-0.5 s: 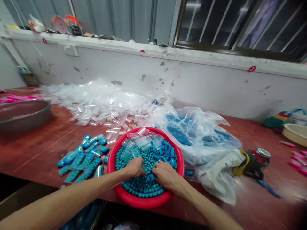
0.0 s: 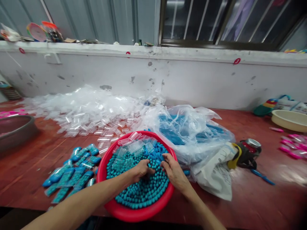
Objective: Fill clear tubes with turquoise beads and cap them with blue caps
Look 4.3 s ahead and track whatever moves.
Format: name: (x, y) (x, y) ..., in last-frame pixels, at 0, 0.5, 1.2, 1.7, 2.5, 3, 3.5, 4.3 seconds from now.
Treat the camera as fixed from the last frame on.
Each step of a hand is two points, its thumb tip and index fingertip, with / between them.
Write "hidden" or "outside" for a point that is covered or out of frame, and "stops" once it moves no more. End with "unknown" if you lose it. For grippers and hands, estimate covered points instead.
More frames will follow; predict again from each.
clear plastic tube for turquoise beads: (148, 174) (150, 173) (139, 177) (138, 174) (138, 178) (138, 177) (140, 177) (133, 175)
blue tube cap: (162, 158) (157, 163) (152, 163) (152, 166) (140, 169) (141, 168) (140, 168) (134, 169)
left hand: (156, 172)/(155, 169) (153, 169)/(151, 163) (143, 165)/(143, 165) (142, 170)/(141, 167) (143, 170)/(145, 163) (142, 169)/(143, 163) (143, 171)/(144, 161) (135, 170)/(137, 165)
right hand: (163, 163)/(159, 158) (162, 166)/(159, 158) (156, 164)/(151, 162) (155, 164)/(152, 166) (147, 171)/(140, 171) (148, 172)/(144, 166) (139, 192)/(143, 160) (138, 186)/(141, 159)

